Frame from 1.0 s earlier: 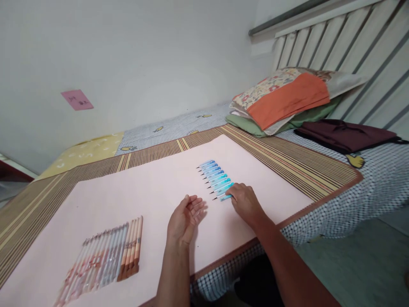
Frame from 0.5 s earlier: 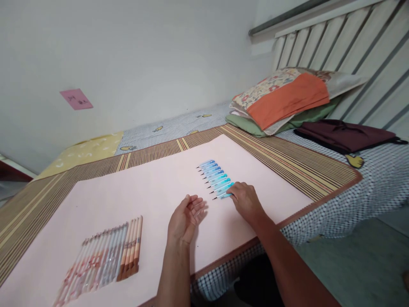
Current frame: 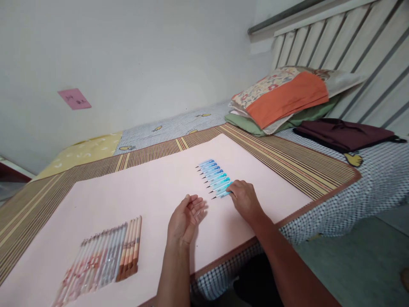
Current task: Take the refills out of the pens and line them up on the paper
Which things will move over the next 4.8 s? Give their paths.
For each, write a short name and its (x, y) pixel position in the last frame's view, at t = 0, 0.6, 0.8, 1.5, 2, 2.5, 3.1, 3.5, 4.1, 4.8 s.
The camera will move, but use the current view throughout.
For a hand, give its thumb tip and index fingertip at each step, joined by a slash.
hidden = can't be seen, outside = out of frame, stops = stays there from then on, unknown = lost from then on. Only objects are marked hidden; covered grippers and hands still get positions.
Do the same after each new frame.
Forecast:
left hand: (190, 195)/(196, 197) (190, 195)/(195, 197) (189, 196)/(195, 197) (235, 216)/(236, 202) (233, 216)/(234, 205) (233, 217)/(234, 207) (228, 213)/(229, 208) (229, 215)/(230, 209) (229, 214)/(232, 211) (218, 238)/(223, 230)
right hand: (232, 191)/(227, 192) (247, 181)/(243, 176) (242, 184)/(239, 180) (237, 190)/(232, 187) (237, 190)/(233, 187) (238, 189)/(234, 187) (242, 191)/(234, 185) (241, 190)/(234, 186) (240, 190)/(234, 185) (250, 212)/(249, 218)

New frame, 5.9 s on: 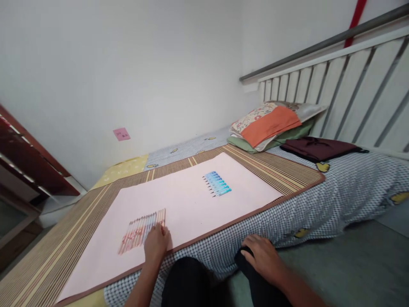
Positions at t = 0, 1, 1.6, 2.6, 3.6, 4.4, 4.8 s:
peach pen barrel: (164, 216) (175, 223) (196, 200) (204, 192) (207, 192) (206, 195) (206, 196)
peach pen cap with brown topper: (163, 228) (177, 237) (204, 215) (217, 182) stops
left hand: (164, 228)/(164, 231) (174, 234)/(171, 230) (210, 218)/(208, 217) (204, 190)/(203, 189) (202, 187)/(204, 189) (200, 186)/(206, 195) (200, 186)/(206, 195)
right hand: (244, 249)/(243, 250) (261, 244)/(259, 244) (220, 218)/(218, 220) (210, 185)/(211, 191) stops

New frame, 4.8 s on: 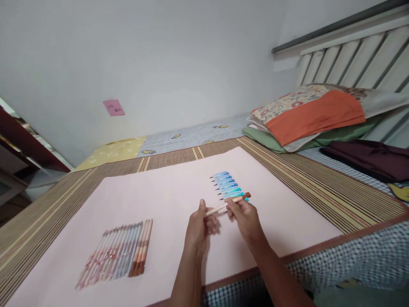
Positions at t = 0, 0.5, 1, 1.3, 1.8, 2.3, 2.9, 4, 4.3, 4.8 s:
peach pen barrel: (215, 211) (216, 208) (205, 199) (207, 201) (214, 206) (213, 205) (204, 208) (199, 205) (202, 204) (213, 207)
peach pen cap with brown topper: (240, 198) (244, 198) (217, 212) (205, 219) (212, 220) (210, 220) (200, 220) (198, 220) (199, 221) (205, 221)
white pen refill with dark tip: hidden hidden (214, 190) (217, 194) (233, 203) (233, 202) (222, 209) (255, 187) (262, 188) (212, 209)
left hand: (209, 200)/(215, 212) (213, 204)/(210, 213) (197, 196)/(203, 204) (199, 197)/(205, 211) (218, 210)/(213, 205) (214, 207)/(213, 202) (201, 204)/(202, 201) (195, 200)/(198, 202) (197, 203)/(199, 200) (211, 205)/(215, 203)
right hand: (227, 198)/(227, 208) (233, 196)/(229, 201) (214, 205)/(213, 214) (205, 212)/(204, 231) (227, 200)/(226, 201) (229, 200)/(228, 201) (218, 207)/(216, 207) (255, 192)/(253, 193) (263, 191)/(261, 186) (218, 213)/(217, 212)

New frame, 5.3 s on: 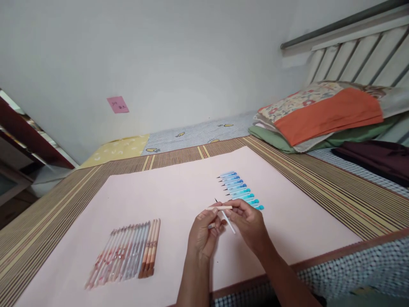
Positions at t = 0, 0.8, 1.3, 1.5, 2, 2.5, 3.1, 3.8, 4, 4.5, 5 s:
peach pen barrel: (221, 207) (204, 178) (200, 180) (200, 180) (201, 179) (201, 182) (196, 183) stops
peach pen cap with brown topper: (214, 225) (201, 221) stops
white pen refill with dark tip: (226, 217) (204, 210) (203, 210) (203, 210) (203, 210) (203, 209) (201, 207) (197, 192) (202, 187) (201, 182) (201, 181)
left hand: (220, 208)/(221, 206) (198, 203)/(200, 201) stops
right hand: (226, 209)/(225, 206) (214, 174)/(211, 176) (208, 178)/(206, 180) (208, 178)/(206, 180) (209, 177)/(207, 178) (212, 176)/(210, 177) (205, 185)/(206, 187) (206, 195)/(205, 196) (210, 185)/(207, 186) (207, 181)/(205, 182) (214, 169)/(210, 169)

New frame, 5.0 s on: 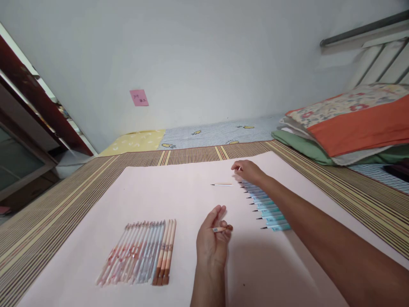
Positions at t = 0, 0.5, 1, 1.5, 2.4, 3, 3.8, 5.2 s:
right hand: (236, 172)/(231, 171) (227, 183)/(225, 184) (228, 178)/(226, 177) (234, 182)/(229, 179) (230, 182)/(228, 181) (227, 180)/(222, 180) (226, 183)/(221, 183) (234, 182)/(230, 183)

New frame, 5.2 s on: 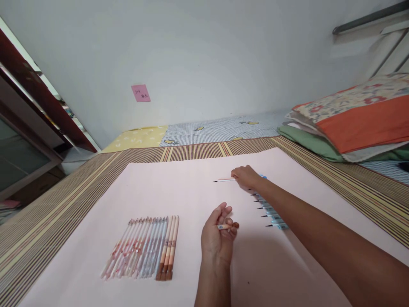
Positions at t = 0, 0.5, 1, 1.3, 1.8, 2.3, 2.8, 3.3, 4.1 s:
peach pen cap with brown topper: (228, 226) (228, 226) (229, 226) (226, 222) (220, 223) (226, 183) (223, 182) (223, 181) (228, 180)
left hand: (221, 206)/(224, 204) (221, 206)/(223, 204) (220, 206)/(224, 204) (210, 203)/(219, 203) (209, 204)/(215, 206) (208, 205)/(215, 204) (210, 207)/(216, 204) stops
right hand: (238, 178)/(233, 179) (233, 178)/(228, 178) (231, 178)/(228, 179) (226, 183)/(223, 182) (219, 222)/(218, 228) (227, 180)/(228, 183) (225, 179)/(224, 181) (225, 179)/(224, 182) (237, 179)/(234, 178)

